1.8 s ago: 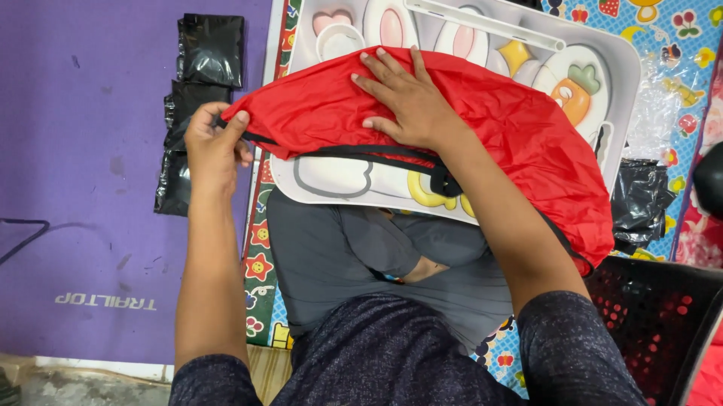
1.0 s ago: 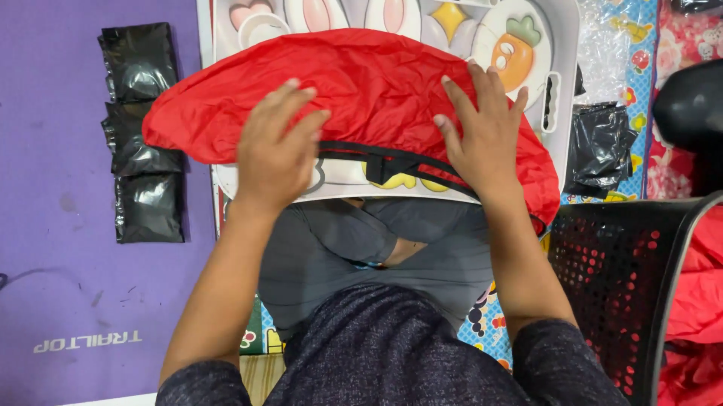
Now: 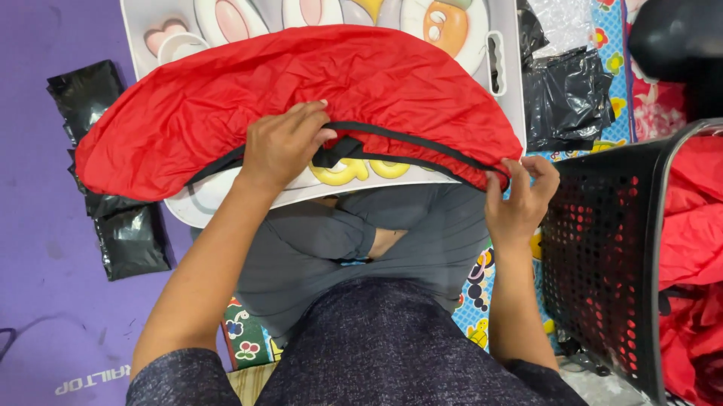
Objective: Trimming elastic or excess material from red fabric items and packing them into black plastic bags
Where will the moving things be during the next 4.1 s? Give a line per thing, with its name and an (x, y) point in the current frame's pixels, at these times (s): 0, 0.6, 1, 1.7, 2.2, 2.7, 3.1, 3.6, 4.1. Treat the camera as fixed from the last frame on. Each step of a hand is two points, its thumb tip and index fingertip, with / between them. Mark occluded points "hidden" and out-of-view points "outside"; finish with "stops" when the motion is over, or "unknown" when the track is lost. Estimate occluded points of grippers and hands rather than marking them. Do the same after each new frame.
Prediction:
red fabric cover with black elastic trim: (316, 85) (325, 81) (344, 79) (373, 95) (441, 80) (414, 80) (322, 90) (300, 85) (312, 84)
left hand: (336, 137)/(330, 113) (321, 100)/(322, 98) (326, 115)/(338, 114) (190, 175)/(175, 169) (230, 182)/(199, 133) (187, 132)/(190, 148) (198, 137)/(200, 147) (213, 152)/(211, 141) (211, 147)/(216, 146)
right hand: (485, 170)/(504, 162) (525, 178)/(527, 171) (535, 182)/(540, 172) (578, 164)/(606, 168) (691, 128)/(689, 134) (656, 87)/(640, 80) (289, 151)/(301, 145) (221, 182)/(202, 158) (366, 143)/(373, 143)

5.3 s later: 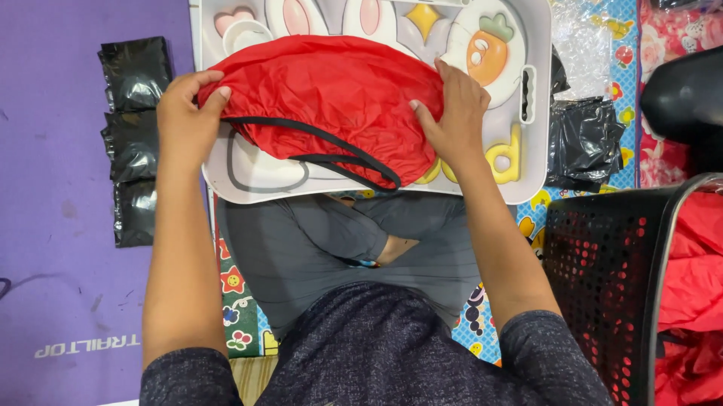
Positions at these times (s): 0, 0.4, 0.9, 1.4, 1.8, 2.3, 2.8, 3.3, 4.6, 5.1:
red fabric cover with black elastic trim: (333, 104) (332, 109) (340, 110) (347, 124) (356, 127) (352, 123) (357, 121) (357, 114) (379, 105) (382, 101)
left hand: (223, 97)/(216, 77) (381, 170)/(360, 110) (345, 186)/(339, 119) (275, 125)/(270, 101) (271, 105)/(265, 70) (273, 81)/(257, 64) (275, 74)/(260, 35) (257, 85)/(238, 68) (310, 103)/(299, 106) (336, 79)/(321, 79)
right hand: (416, 104)/(435, 65) (422, 117)/(432, 92) (440, 128)/(438, 119) (357, 120)/(346, 81) (302, 134)/(294, 85) (316, 124)/(302, 80) (321, 136)/(295, 102) (373, 194)/(360, 152) (348, 183)/(349, 174) (369, 202)/(377, 191)

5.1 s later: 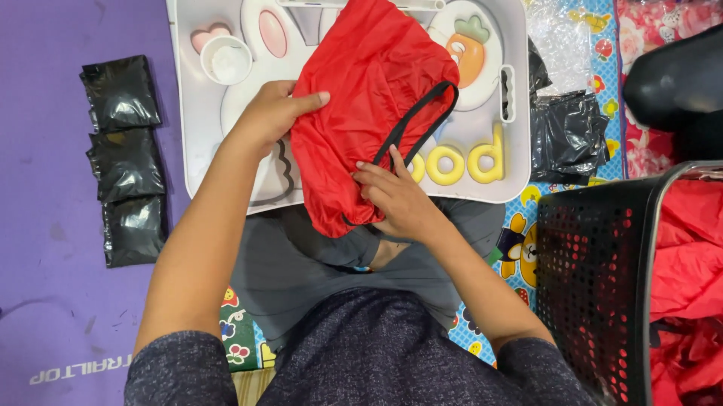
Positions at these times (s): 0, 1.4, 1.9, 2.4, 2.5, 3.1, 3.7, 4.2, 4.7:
red fabric cover with black elastic trim: (367, 107) (371, 91) (372, 86) (370, 93) (371, 92) (367, 91) (381, 105) (379, 91) (381, 89)
left hand: (321, 88)/(307, 89) outside outside (316, 78)/(312, 68) (313, 72)/(306, 64) (302, 106)/(291, 83) (310, 187)/(340, 160) (328, 116)/(334, 122) (343, 96)/(338, 113)
right hand: (361, 207)/(367, 196) (432, 98)/(442, 63) (447, 108)/(443, 68) (399, 134)/(399, 99) (398, 133)/(400, 97) (373, 223)/(367, 151) (382, 194)/(371, 179) (403, 163)/(410, 153) (408, 145)/(415, 136)

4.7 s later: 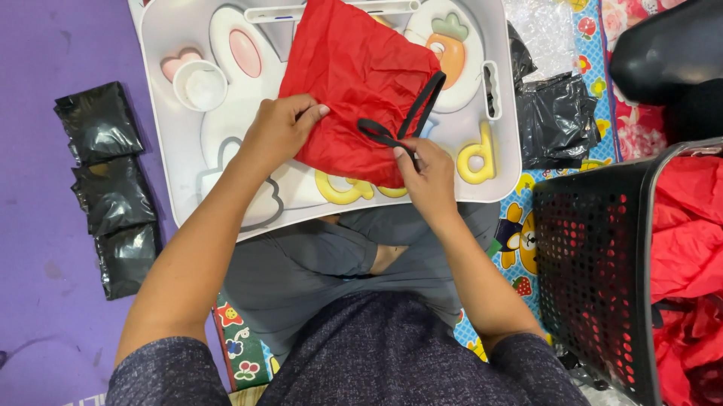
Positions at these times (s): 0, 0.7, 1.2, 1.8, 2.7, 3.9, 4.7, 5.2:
red fabric cover with black elastic trim: (359, 96) (361, 97) (364, 94) (370, 80) (379, 71) (368, 75) (365, 77) (364, 80)
left hand: (321, 107)/(319, 124) (320, 116)/(310, 117) (306, 182)/(315, 131) (320, 89)/(309, 107) (340, 14)/(333, 21) (324, 28)/(324, 19) (355, 86)/(345, 37) (348, 88)/(339, 38)
right hand: (393, 149)/(399, 139) (387, 140)/(368, 138) (379, 185)/(378, 148) (424, 105)/(419, 87) (436, 84)/(440, 76) (433, 78)/(436, 55) (384, 117)/(392, 69) (385, 156)/(383, 103)

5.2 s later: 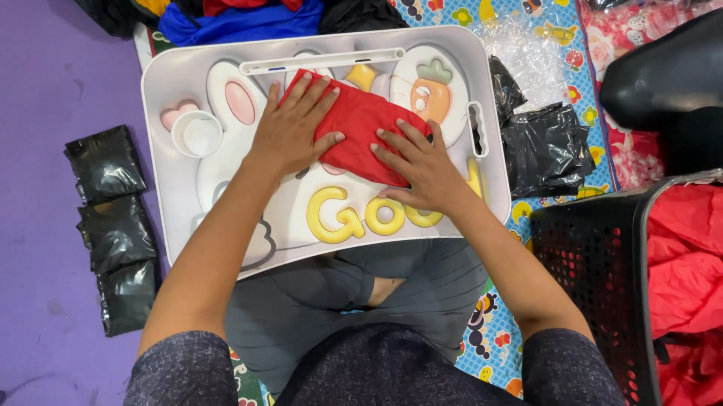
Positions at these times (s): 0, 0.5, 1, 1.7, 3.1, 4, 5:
red fabric cover with black elastic trim: (356, 127) (341, 153) (346, 159) (341, 153) (343, 136) (332, 131) (334, 139)
left hand: (342, 135)/(332, 89) (337, 136)/(330, 100) (306, 90)/(296, 97) (367, 179)/(373, 143) (354, 192)/(352, 167) (303, 137)/(287, 123) (326, 130)/(313, 106)
right hand: (378, 198)/(374, 148) (376, 220)/(360, 185) (373, 227)/(358, 189) (371, 245)/(364, 192) (391, 191)/(385, 156) (343, 117)/(345, 91) (344, 128)/(342, 97)

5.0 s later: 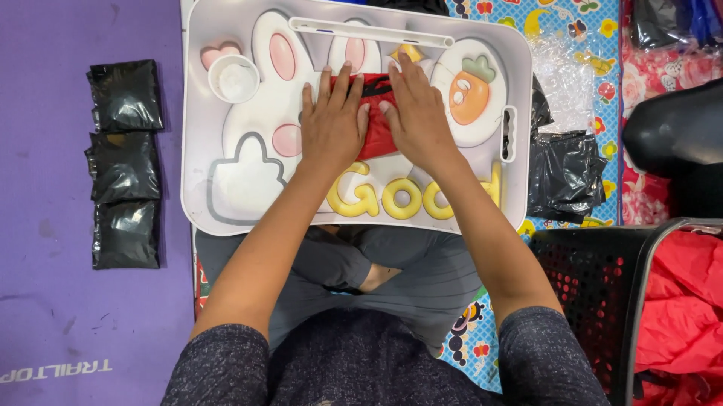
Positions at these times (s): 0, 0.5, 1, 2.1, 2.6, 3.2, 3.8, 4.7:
red fabric cover with black elastic trim: (371, 115) (372, 117) (371, 116) (369, 116) (389, 124) (382, 140) (381, 147) (387, 134)
left hand: (365, 105)/(357, 77) (367, 108)/(354, 73) (365, 104)/(354, 72) (374, 136)/(371, 91) (362, 142)/(372, 104) (393, 147)/(389, 105) (387, 168)/(381, 113) (419, 162)/(414, 113)
right hand: (385, 107)/(389, 75) (380, 131)/(383, 86) (379, 147)/(375, 101) (374, 168)/(382, 96) (413, 128)/(425, 97) (406, 122)/(414, 97) (389, 149)/(402, 108) (403, 159)/(415, 117)

